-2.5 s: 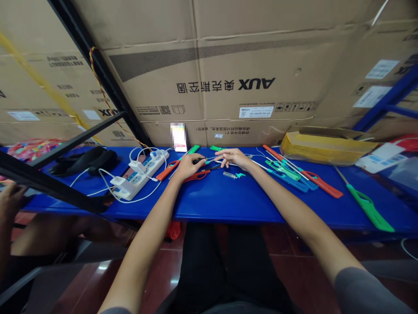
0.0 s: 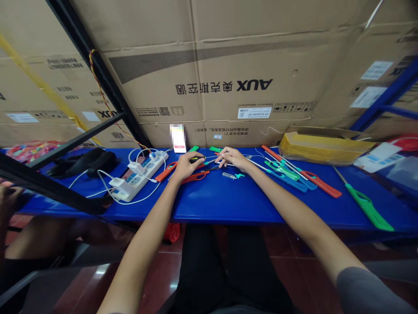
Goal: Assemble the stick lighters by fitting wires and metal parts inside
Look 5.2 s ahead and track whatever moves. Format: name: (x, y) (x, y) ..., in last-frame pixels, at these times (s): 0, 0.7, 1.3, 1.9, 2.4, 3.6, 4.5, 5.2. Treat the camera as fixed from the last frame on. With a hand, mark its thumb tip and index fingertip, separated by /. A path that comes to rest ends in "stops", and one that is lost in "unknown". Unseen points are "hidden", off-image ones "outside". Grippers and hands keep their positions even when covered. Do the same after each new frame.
left hand: (204, 159)/(204, 159) (205, 159)/(204, 159) (205, 160)/(204, 159) (206, 160)/(206, 162) (197, 162)/(200, 157) (207, 161)/(209, 159) (212, 160)/(213, 160) (207, 162)/(207, 163)
right hand: (218, 154)/(221, 156) (219, 154)/(222, 156) (218, 155)/(221, 156) (220, 157)/(220, 156) (220, 153)/(224, 154) (215, 156)/(217, 160) (211, 159)/(214, 162) (226, 179)/(227, 175)

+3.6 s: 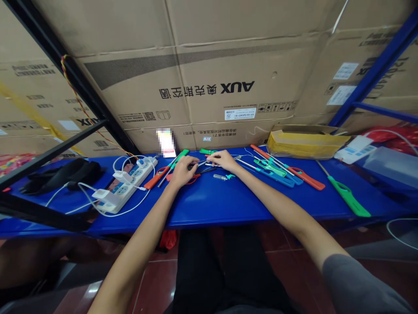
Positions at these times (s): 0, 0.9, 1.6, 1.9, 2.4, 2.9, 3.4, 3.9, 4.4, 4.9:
small clear gas cartridge: (219, 176) (219, 176) (219, 176) (217, 175) (214, 163) (211, 164) (208, 170) stops
left hand: (197, 164)/(200, 162) (202, 163)/(203, 163) (198, 165)/(197, 166) (199, 163)/(198, 167) (194, 164)/(197, 163) (194, 161)/(196, 160) (200, 166)/(200, 167) (201, 172)/(203, 173) stops
right hand: (205, 159)/(207, 162) (201, 162)/(204, 165) (217, 181)/(219, 177) (217, 179)/(217, 177) (213, 166)/(210, 166) (210, 165)/(206, 165) (219, 161)/(213, 163) (217, 163)/(216, 165) (223, 162)/(219, 163) (216, 156)/(213, 157)

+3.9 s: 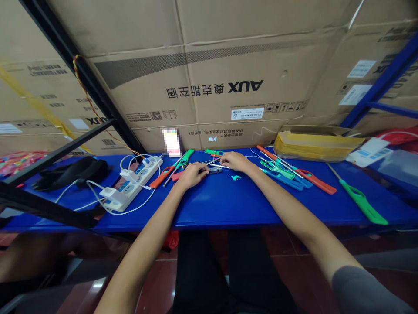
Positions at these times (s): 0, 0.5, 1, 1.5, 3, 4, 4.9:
right hand: (222, 164)/(221, 166) (228, 162)/(224, 164) (222, 157)/(219, 157) (220, 152)/(222, 155) (218, 167)/(217, 168) (218, 172)/(217, 173) (221, 171)/(219, 172)

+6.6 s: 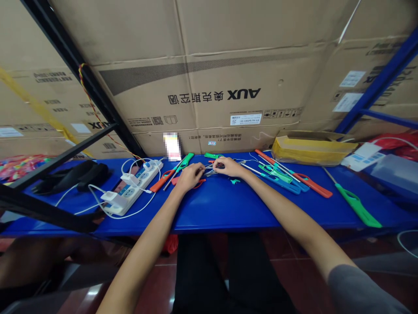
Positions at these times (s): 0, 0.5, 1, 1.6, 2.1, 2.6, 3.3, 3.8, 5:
right hand: (214, 169)/(213, 170) (211, 167)/(212, 166) (211, 164)/(211, 163) (212, 165)/(211, 160) (212, 165)/(212, 162) (212, 166)/(212, 168) (212, 166)/(213, 167) stops

